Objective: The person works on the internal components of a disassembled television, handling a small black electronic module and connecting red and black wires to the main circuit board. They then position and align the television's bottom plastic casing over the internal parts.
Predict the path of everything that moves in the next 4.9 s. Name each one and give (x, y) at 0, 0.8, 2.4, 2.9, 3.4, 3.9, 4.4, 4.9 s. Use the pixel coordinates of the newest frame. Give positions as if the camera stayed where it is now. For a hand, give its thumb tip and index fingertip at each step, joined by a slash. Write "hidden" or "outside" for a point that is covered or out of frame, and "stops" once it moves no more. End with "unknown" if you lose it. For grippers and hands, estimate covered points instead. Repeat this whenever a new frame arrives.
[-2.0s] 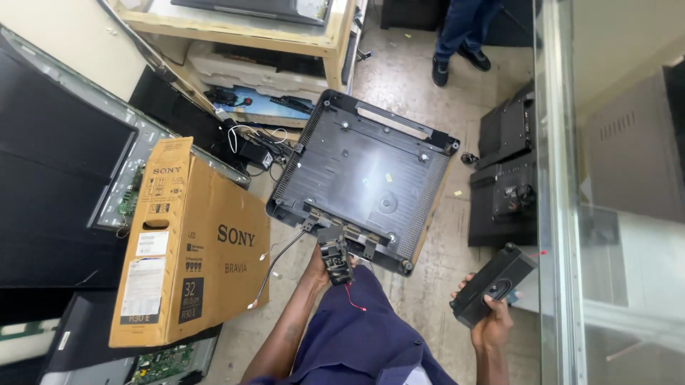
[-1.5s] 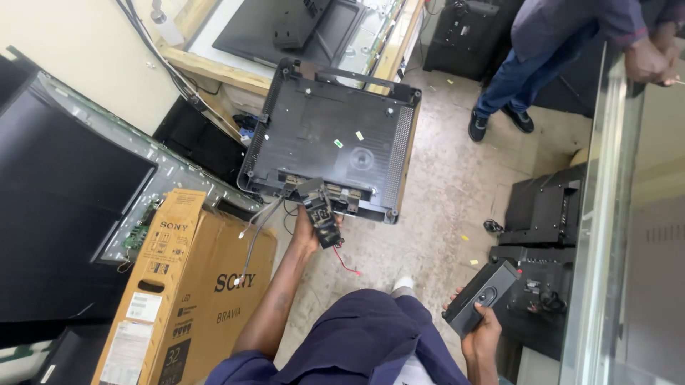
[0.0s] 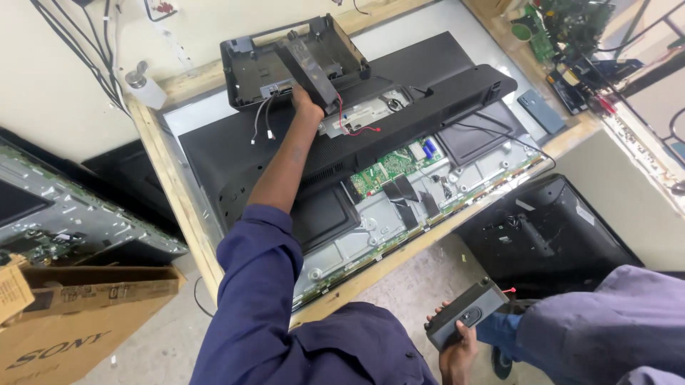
black plastic rear cover panel: (291, 62) (329, 71) (350, 113) hidden hidden hidden hidden hidden
black speaker module with red wire: (307, 73) (323, 96) (348, 253) (341, 250) (346, 243) (361, 233) (368, 242) (373, 266)
black speaker module with red wire: (467, 314) (495, 214) hidden (449, 134) stops
left hand: (319, 61)/(331, 66) (329, 78)/(338, 79) (356, 254)/(337, 247) (361, 258)/(338, 237) (348, 258)/(335, 248) (360, 250)/(339, 229) (364, 255)/(348, 230) (368, 279)/(352, 256)
right hand: (458, 321)/(450, 306) (483, 230)/(477, 214) unknown

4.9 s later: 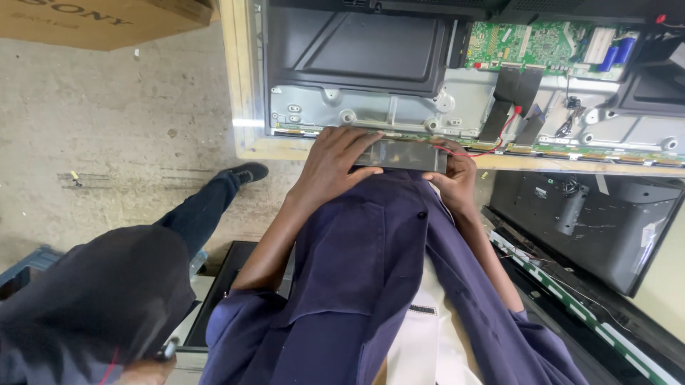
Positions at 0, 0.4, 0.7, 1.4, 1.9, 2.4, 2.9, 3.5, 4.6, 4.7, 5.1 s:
black speaker module with red wire: (398, 155) (397, 149) (388, 139) (394, 142) (394, 139) (392, 134) (392, 133) (391, 129) stops
left hand: (381, 169)/(383, 133) (357, 157)/(344, 119) (346, 146)/(337, 112) (339, 124)/(340, 116) (343, 117)/(345, 113) (347, 111)/(342, 110) stops
right hand: (421, 175)/(432, 148) (431, 171)/(442, 148) (420, 163)/(436, 132) (425, 167)/(438, 145) (430, 164)/(439, 151) (425, 153)/(434, 139) (428, 149)/(438, 137) (436, 135)/(439, 136) (437, 129)/(436, 136) stops

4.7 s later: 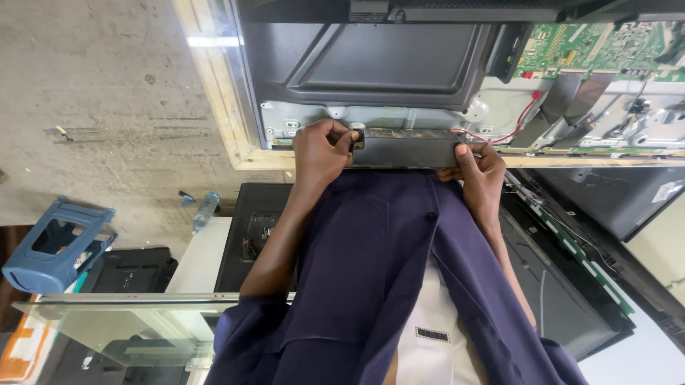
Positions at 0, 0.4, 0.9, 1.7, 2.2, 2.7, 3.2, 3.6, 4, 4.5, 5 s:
black speaker module with red wire: (407, 149) (405, 148) (381, 151) (353, 157) (348, 151) (342, 154) (343, 153) (347, 152) (350, 152) (424, 162) (451, 156)
left hand: (355, 129)/(350, 134) (353, 130)/(349, 134) (351, 138)/(345, 138) (298, 176)/(304, 168) (285, 176)/(290, 168) (283, 176)/(291, 168) (286, 175)/(292, 168) (288, 176)/(293, 167) (308, 178)/(315, 167) (418, 170)/(414, 143) (479, 173)/(481, 133)
right hand: (460, 146)/(458, 148) (458, 149)/(460, 146) (366, 177)/(373, 145) (345, 167)/(354, 142) (343, 161)/(352, 138) (336, 162)/(346, 140) (340, 162)/(344, 142) (343, 162)/(349, 140) (344, 160)/(353, 139) (426, 166)/(439, 149) (491, 180)/(497, 165)

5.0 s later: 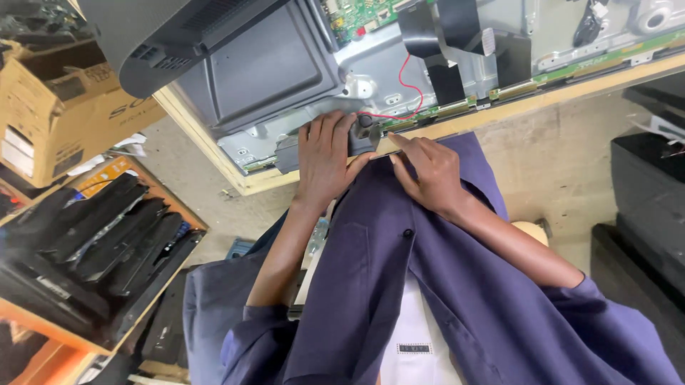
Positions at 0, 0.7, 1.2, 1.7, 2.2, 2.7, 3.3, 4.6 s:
right hand: (393, 158)/(391, 140) (388, 157)/(379, 126) (384, 158)/(376, 127) (383, 146)/(374, 124) (365, 120)/(371, 120) (370, 117)/(374, 120) (369, 115)/(375, 119) (401, 135)/(400, 139)

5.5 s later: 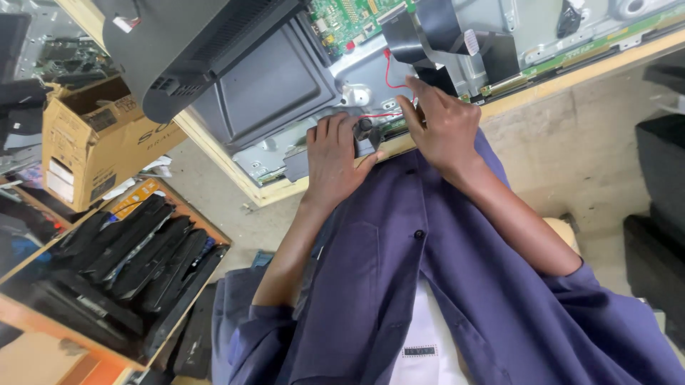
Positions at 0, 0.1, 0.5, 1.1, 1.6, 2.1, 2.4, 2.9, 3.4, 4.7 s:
left hand: (378, 161)/(358, 120) (384, 157)/(359, 121) (350, 112)/(348, 105) (352, 69)/(360, 74) (355, 69)/(363, 75) (353, 67)/(362, 72) (350, 68)/(362, 72) (352, 57)/(366, 62) (352, 60)/(367, 62) (355, 51)/(352, 48)
right hand: (399, 96)/(407, 84) (391, 86)/(399, 77) (366, 106)/(364, 107) (363, 82)/(356, 89) (364, 81)/(354, 84) (358, 79)/(353, 83) (355, 81)/(350, 87) (352, 81)/(349, 95) (356, 80)/(353, 93) (355, 82)/(354, 82)

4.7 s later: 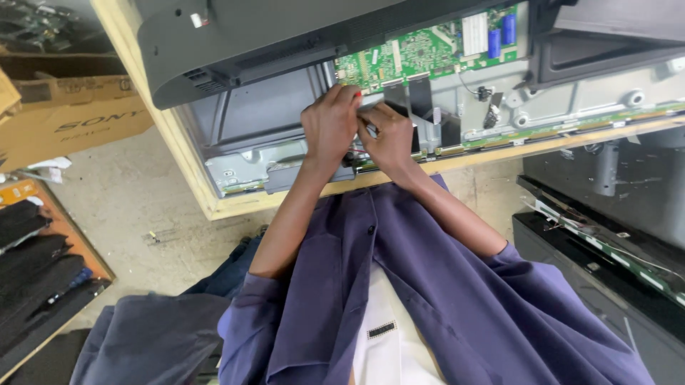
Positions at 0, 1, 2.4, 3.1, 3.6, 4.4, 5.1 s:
black speaker module with red wire: (621, 17) (621, 17) (636, 10) (608, 120) (594, 129) (592, 125) (603, 122)
left hand: (363, 97)/(359, 95) (372, 122)/(368, 101) (502, 172)/(503, 161) (544, 144)/(544, 126) (528, 150)/(533, 121) (538, 121)/(531, 120) (538, 119)/(534, 117)
right hand: (355, 119)/(356, 118) (459, 161)/(453, 153) (662, 41)/outside (640, 132)/(668, 98) (626, 135)/(642, 113) (624, 129)/(634, 107) outside

